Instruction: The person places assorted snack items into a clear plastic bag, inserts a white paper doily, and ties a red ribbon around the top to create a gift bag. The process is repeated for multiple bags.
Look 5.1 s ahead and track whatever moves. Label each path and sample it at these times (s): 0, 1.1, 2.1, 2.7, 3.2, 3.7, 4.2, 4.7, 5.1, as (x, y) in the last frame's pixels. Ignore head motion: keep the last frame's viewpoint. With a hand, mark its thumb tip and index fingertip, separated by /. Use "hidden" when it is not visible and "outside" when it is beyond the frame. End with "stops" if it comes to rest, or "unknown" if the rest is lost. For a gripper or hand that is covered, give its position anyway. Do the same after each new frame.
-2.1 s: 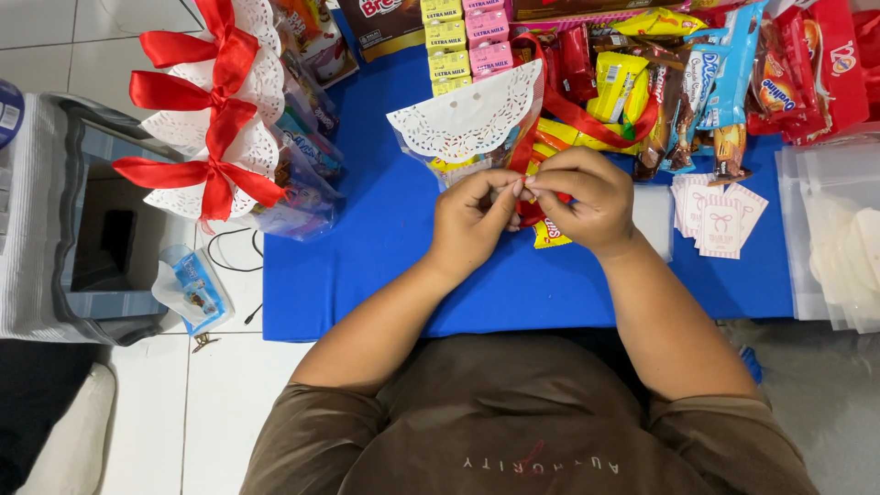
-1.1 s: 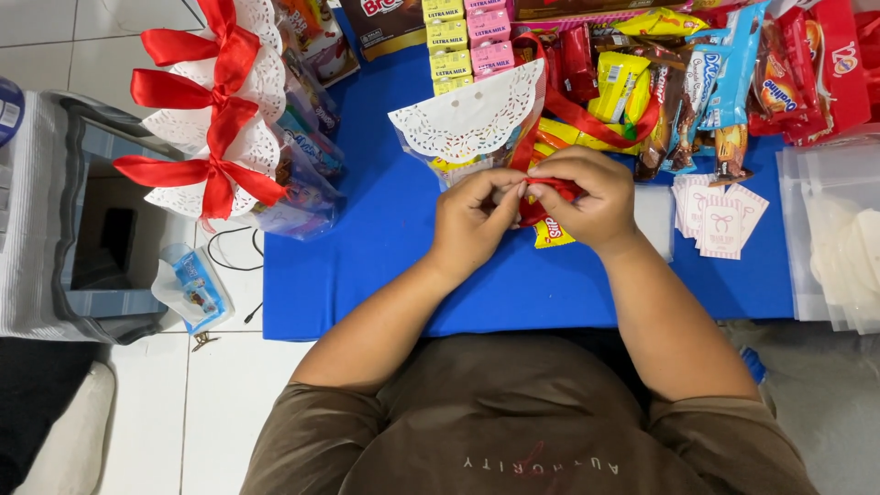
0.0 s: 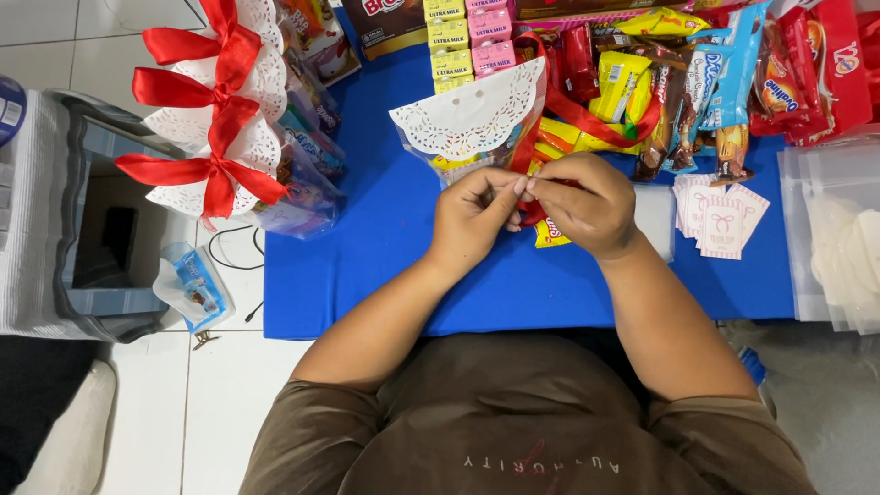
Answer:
clear snack bag with white doily top: (473, 129) (473, 129) (473, 129) (476, 135) (473, 135) (474, 136) (471, 136) (465, 153) (459, 157)
red satin ribbon: (531, 203) (535, 197) (522, 206) (517, 207) (497, 205) (487, 208) (483, 209) stops
left hand: (521, 181)/(529, 182) (523, 186)/(529, 182) (460, 211)/(433, 180) (452, 113)/(443, 98) (446, 124)/(435, 114) (452, 127)/(447, 122) (457, 134)/(456, 124) (415, 131)/(456, 134) (452, 130)/(453, 119)
right hand: (531, 175)/(525, 185) (531, 184)/(529, 176) (551, 166)/(547, 163) (547, 155)/(543, 155) (486, 125)/(486, 123) (473, 108)/(471, 110) (473, 105)/(473, 115) (474, 116)/(468, 119) (464, 121)/(462, 127)

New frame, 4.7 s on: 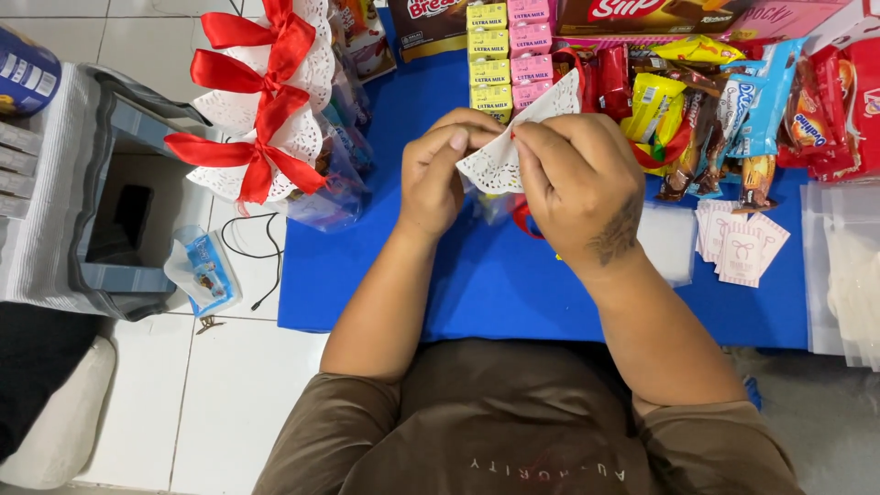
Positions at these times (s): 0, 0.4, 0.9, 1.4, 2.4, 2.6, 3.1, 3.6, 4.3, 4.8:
clear snack bag with white doily top: (506, 159) (498, 163) (496, 164) (494, 173) (513, 154) (516, 151) (552, 113) (517, 135) (530, 150) (537, 143)
red satin ribbon: (523, 217) (521, 218) (520, 219) (518, 165) (521, 176) (522, 173) (529, 126) (541, 129) (535, 171) (541, 164)
left hand: (460, 134)/(498, 141) (494, 136)/(496, 125) (497, 141)/(497, 130) (492, 140)/(494, 135) (431, 112)/(439, 88) (430, 113)/(440, 89) (491, 146)/(484, 133) (493, 139)/(488, 140) (490, 137)/(497, 144) (483, 128)/(472, 151)
right hand: (524, 124)/(517, 127) (514, 128)/(512, 134) (515, 129)/(508, 136) (530, 166)/(501, 148) (532, 185)/(527, 120) (531, 184)/(524, 134) (534, 164)/(577, 130) (533, 208)/(526, 175) (599, 128)/(579, 152) (606, 124)/(596, 137)

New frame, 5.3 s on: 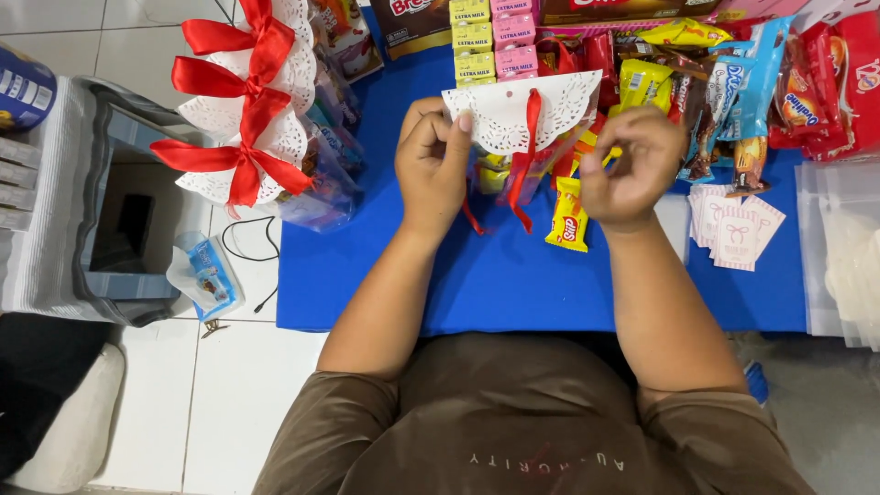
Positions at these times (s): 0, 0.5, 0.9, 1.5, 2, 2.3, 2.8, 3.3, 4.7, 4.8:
red satin ribbon: (524, 154) (518, 154) (532, 148) (549, 141) (538, 147) (537, 146) (549, 140) (553, 137) stops
left hand: (464, 117)/(455, 156) (462, 118)/(452, 153) (460, 123)/(449, 143) (548, 200)/(550, 180) (529, 181)/(526, 178) (536, 186)/(536, 182) (535, 172)/(538, 162) stops
right hand: (586, 153)/(616, 129) (508, 220)/(502, 173) (514, 202)/(508, 179) (579, 183)/(550, 162) (541, 205)/(552, 155) (538, 187)/(534, 163) (549, 169)/(550, 161) (547, 167)/(537, 166) (549, 152)/(534, 164) (548, 154)/(535, 164)

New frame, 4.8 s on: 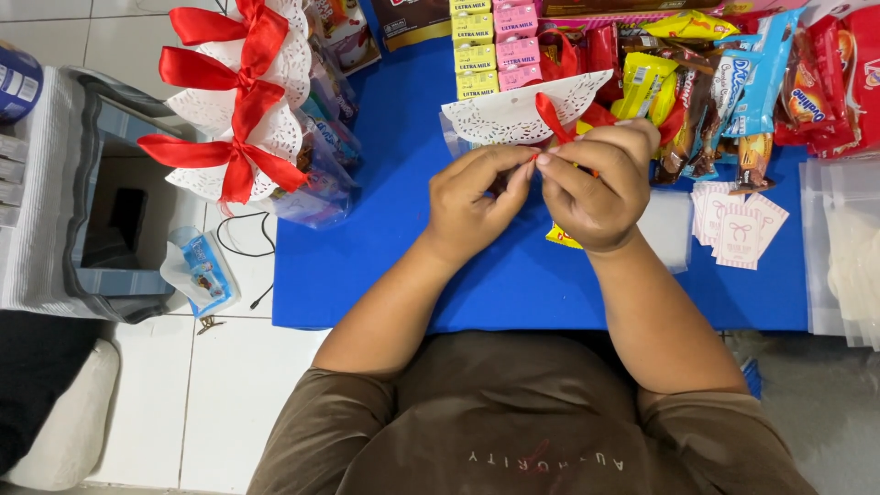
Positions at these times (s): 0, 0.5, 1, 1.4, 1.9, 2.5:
right hand: (550, 150)/(536, 160) (548, 160)/(545, 150) (549, 156)/(546, 157) (554, 149)/(542, 158) (546, 161)/(543, 151) (547, 170)/(549, 160)

